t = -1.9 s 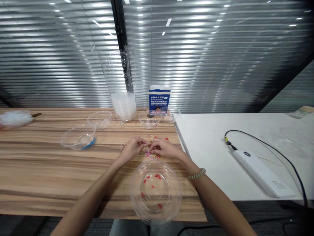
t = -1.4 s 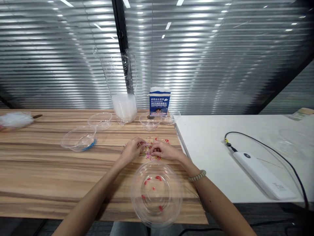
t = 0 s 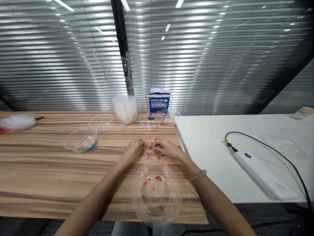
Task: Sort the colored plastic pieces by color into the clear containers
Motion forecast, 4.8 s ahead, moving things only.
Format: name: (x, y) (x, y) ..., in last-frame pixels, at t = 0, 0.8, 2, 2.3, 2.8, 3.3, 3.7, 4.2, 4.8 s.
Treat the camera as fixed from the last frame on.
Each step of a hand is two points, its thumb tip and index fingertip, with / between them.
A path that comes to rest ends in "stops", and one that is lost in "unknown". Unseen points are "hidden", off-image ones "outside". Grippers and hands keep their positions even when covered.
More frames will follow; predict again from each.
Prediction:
left hand: (142, 147)/(145, 148) (143, 148)/(146, 149) (145, 147)/(145, 148) (154, 158)/(150, 159) (151, 146)/(152, 148) (147, 148)/(150, 148) (147, 149)/(150, 149) (147, 150)/(148, 150) (147, 146)/(147, 147)
right hand: (154, 148)/(153, 151) (153, 147)/(153, 149) (155, 141)/(154, 143) (154, 143)/(153, 144) (151, 148)/(150, 148) (151, 148)/(149, 149) (152, 149)/(149, 150) (153, 148)/(151, 149) (154, 144)/(151, 144)

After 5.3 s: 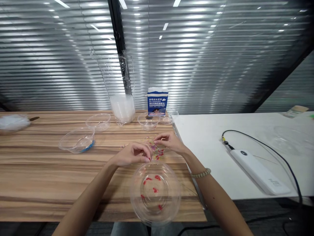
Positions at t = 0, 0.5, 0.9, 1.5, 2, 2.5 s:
large round clear plastic bowl: (156, 193) (156, 193) (154, 195) (146, 202) stops
left hand: (152, 162)/(150, 162) (155, 162)/(154, 161) (152, 169)/(155, 169) (147, 170)/(153, 168) (157, 156)/(159, 156) (157, 158)/(158, 157)
right hand: (154, 143)/(153, 143) (159, 159)/(156, 159) (157, 153)/(155, 153) (165, 154)/(161, 157) (165, 155)/(161, 157) (156, 162)/(154, 161)

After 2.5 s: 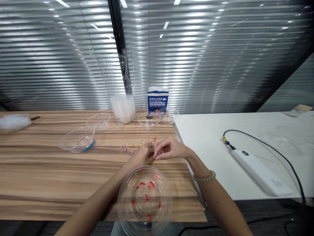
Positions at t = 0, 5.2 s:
right hand: (156, 162)/(154, 160) (157, 150)/(155, 152)

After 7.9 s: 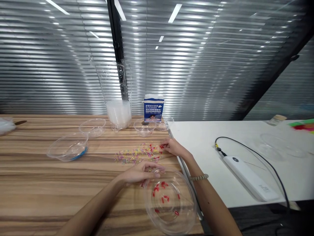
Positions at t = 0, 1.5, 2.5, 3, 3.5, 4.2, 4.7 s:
large round clear plastic bowl: (170, 201) (169, 196) (168, 191) (167, 198) (168, 203) stops
small red plastic piece: hidden (161, 146) (162, 166) hidden hidden hidden hidden
left hand: (163, 178)/(165, 170) (162, 174)/(164, 169) (161, 169)/(161, 168) (160, 173)/(163, 170) (160, 177)/(164, 172) stops

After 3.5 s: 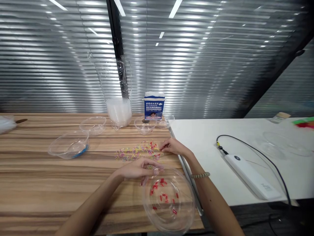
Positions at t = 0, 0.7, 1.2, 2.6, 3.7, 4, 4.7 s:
right hand: (162, 151)/(159, 151) (161, 149)/(160, 151) (159, 147)/(159, 149) (158, 156)/(158, 158) (156, 156)/(156, 157) stops

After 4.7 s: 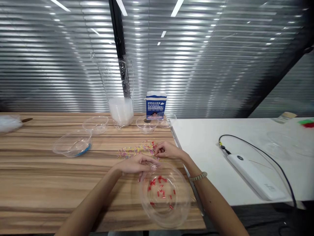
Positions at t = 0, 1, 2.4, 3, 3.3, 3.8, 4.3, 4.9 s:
left hand: (158, 171)/(162, 167) (147, 148)/(149, 147) (146, 146)/(147, 147) (155, 153)/(154, 155) (149, 141)/(152, 141) (151, 144)/(153, 145) (150, 143)/(153, 143) (150, 139)/(152, 142)
right hand: (156, 156)/(156, 157) (156, 151)/(152, 151) (157, 151)/(153, 152) (157, 148)/(156, 149) (163, 160)/(160, 159) (162, 141)/(159, 141) (159, 144)/(156, 144) (158, 143)/(157, 144)

